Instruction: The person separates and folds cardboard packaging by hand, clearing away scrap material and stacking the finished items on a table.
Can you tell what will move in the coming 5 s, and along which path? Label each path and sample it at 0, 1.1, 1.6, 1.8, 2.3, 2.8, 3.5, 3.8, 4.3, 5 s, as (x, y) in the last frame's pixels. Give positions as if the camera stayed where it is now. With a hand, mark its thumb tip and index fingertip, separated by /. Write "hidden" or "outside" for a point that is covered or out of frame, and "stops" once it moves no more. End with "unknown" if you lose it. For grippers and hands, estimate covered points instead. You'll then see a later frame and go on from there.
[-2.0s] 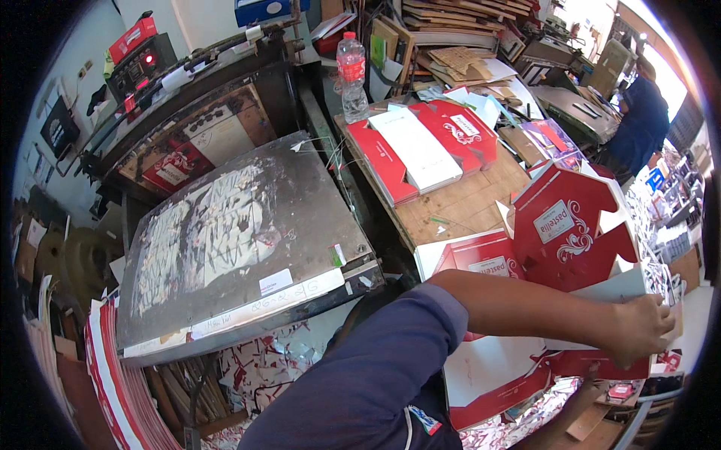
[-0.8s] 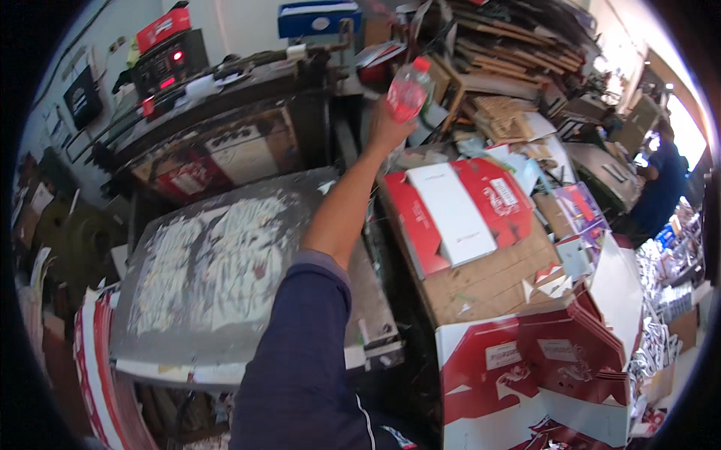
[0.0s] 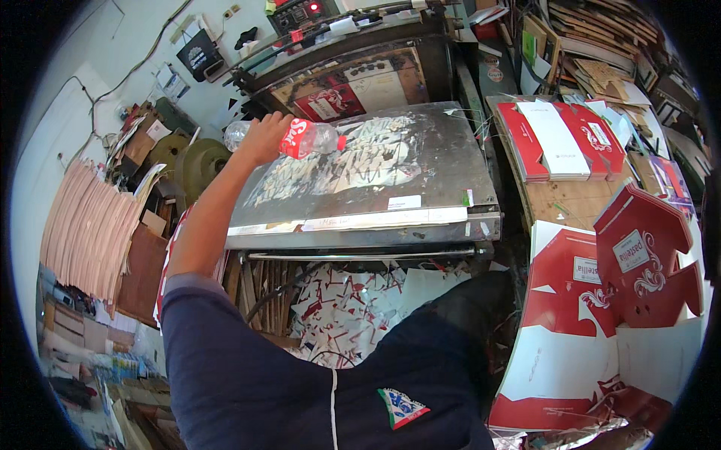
plastic water bottle with red cap and label: (286, 137) (204, 180) (381, 27) (467, 29) (504, 64) stops
bundle of red and white die-cut carton blanks: (651, 304) (652, 310) (654, 332) (649, 350) (648, 378) (666, 349) hidden (656, 320) (663, 328) (651, 309)
left hand: (277, 142)/(289, 118) (203, 186)/(201, 162) (396, 38)/(371, 20) (480, 41)/(449, 24) (518, 82)/(489, 66) (656, 162)/(657, 124) (677, 194)/(681, 147) (625, 210)/(640, 189) (629, 229)/(636, 216) unknown
right hand: (663, 384)/(665, 388) (654, 396)/(656, 401) (639, 420)/(638, 427) (629, 436)/(628, 438) unknown

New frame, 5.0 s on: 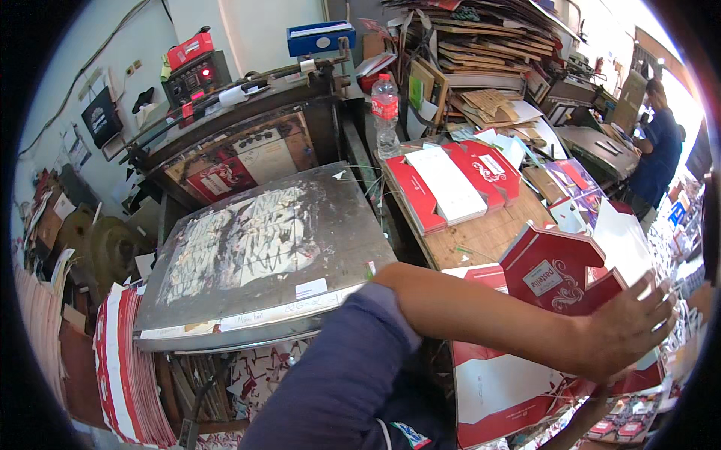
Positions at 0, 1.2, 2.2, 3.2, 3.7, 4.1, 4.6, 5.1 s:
bundle of red and white die-cut carton blanks: (580, 301) (597, 310) (600, 323) (581, 313) (579, 311) (583, 319) stops
left hand: (628, 363)/(663, 314) (629, 350)/(635, 324) (623, 356)/(626, 337) (606, 368)/(625, 349) (610, 366)/(628, 350) (611, 371)/(628, 353) (606, 381)/(626, 353) (608, 380)/(626, 357)
right hand: (613, 382)/(612, 374) (621, 371)/(634, 353) (651, 347)/(629, 351) (610, 368)/(597, 372) (603, 373)/(601, 376) (608, 377)/(607, 373) (593, 382)/(601, 366) (599, 374)/(599, 370)

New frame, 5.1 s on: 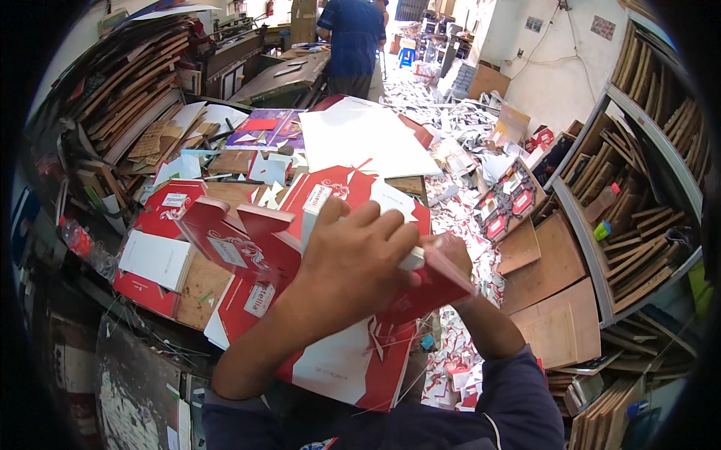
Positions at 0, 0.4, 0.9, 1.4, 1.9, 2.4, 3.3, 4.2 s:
bundle of red and white die-cut carton blanks: (323, 256) (326, 257) (326, 255) (324, 253) (331, 251) (333, 251) (320, 254) (349, 250)
left hand: (410, 277)/(400, 247) (408, 279)/(396, 245) (402, 279)/(397, 246) (411, 260)/(392, 230) (406, 257)/(387, 221) (417, 256)/(397, 225) (411, 226)/(396, 221) (397, 244)/(376, 197)
right hand: (404, 268)/(405, 260) (405, 270)/(396, 263) (389, 275)/(394, 257) (593, 208)/(558, 175) (458, 229)/(439, 217) (444, 219)/(433, 230) (455, 256)/(444, 210) (424, 247)/(417, 225)

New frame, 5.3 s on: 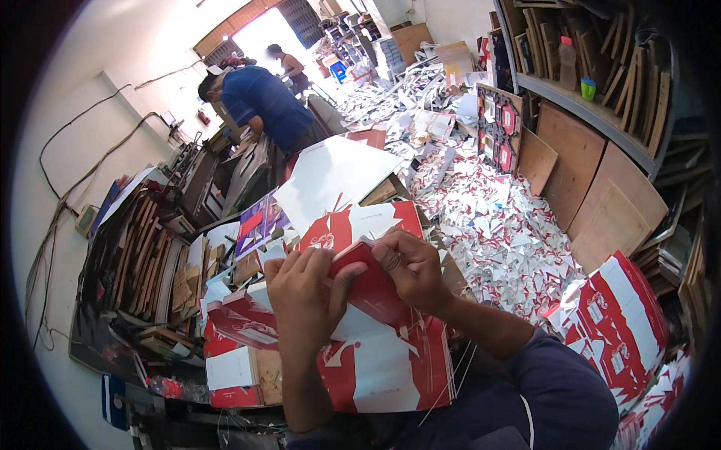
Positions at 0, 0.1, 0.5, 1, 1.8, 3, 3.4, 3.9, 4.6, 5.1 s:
bundle of red and white die-cut carton blanks: (315, 299) (317, 299) (317, 313) (309, 299) (286, 268) (297, 297) (284, 294) (284, 290) (262, 274) (289, 280)
left hand: (361, 268)/(329, 268) (362, 267)/(329, 274) (362, 286)/(329, 291) (311, 252)/(286, 258) (230, 284)/(222, 275) (316, 272)/(297, 257) (307, 276)/(289, 260) (299, 265)/(281, 237) (218, 271)/(204, 264) (238, 267)/(215, 262)
right hand: (376, 252)/(370, 254) (375, 248)/(366, 253) (430, 204)/(421, 219) (462, 206)/(486, 172) (360, 254)/(356, 220) (376, 259)/(376, 254) (412, 209)/(411, 209) (446, 221)/(463, 182) (350, 216)/(362, 210) (378, 192)/(378, 201)

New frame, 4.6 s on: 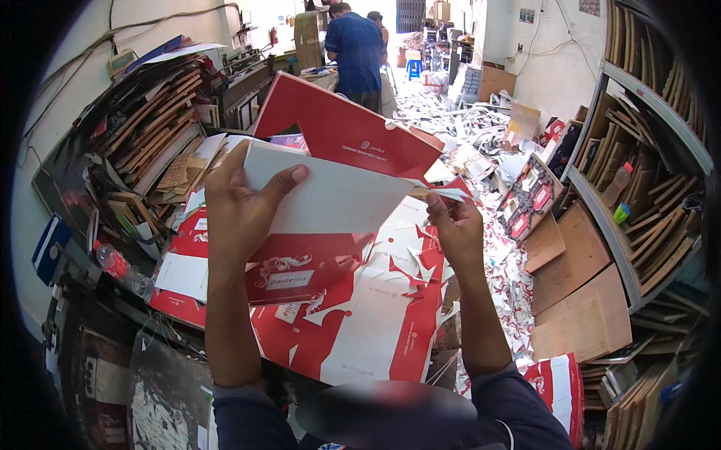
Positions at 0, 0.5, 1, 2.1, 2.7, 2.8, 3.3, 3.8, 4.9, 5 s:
bundle of red and white die-cut carton blanks: (327, 197) (338, 218) (342, 214) (327, 184) (325, 226) (325, 232) (323, 235) (327, 238) (334, 196) (336, 188)
left hand: (304, 166)/(280, 151) (329, 175)/(301, 155) (336, 186)/(308, 169) (243, 235)/(224, 232) (256, 224)/(238, 202) (254, 231)/(235, 199) (215, 210)/(247, 203) (204, 205)/(221, 197) (267, 217)/(259, 208) (270, 204)/(261, 199)
right hand: (430, 195)/(433, 196) (454, 190)/(446, 197) (445, 181)/(445, 198) (436, 217)/(447, 206) (434, 211)/(444, 198) (433, 212)/(443, 198) (430, 213)/(440, 198) (428, 215)/(438, 199) (422, 207)/(426, 205) (428, 201)/(431, 201)

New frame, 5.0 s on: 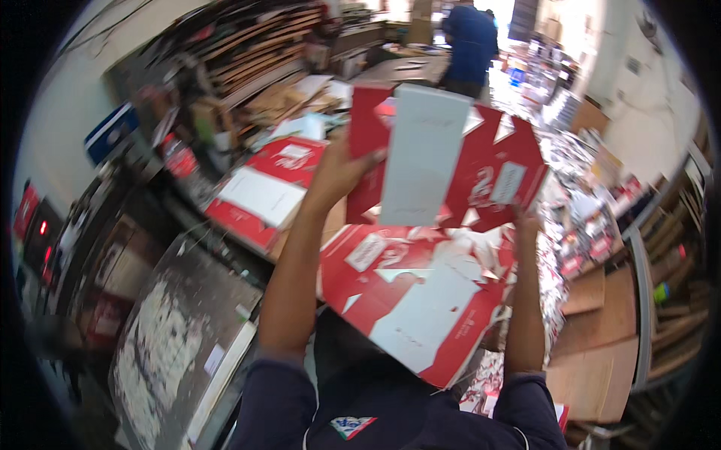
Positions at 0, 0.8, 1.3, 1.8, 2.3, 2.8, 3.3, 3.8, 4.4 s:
bundle of red and white die-cut carton blanks: (442, 160) (254, 173) (260, 194) (262, 195) (258, 195) (262, 194) stops
left hand: (384, 151)/(373, 143) (209, 189)/(214, 194) (211, 237)/(198, 201) (210, 225)/(205, 200) (193, 226)/(189, 199) (259, 213)/(259, 194) (261, 214)/(260, 195) (258, 213)/(258, 194) (346, 180)/(347, 167)
right hand: (512, 203)/(514, 205) (306, 114)/(308, 114) (330, 181)/(318, 162) (321, 175)/(317, 174) (315, 187)/(316, 184) (298, 203)/(301, 209) (294, 207)/(301, 212) (428, 202)/(429, 210) (530, 264)/(522, 264)

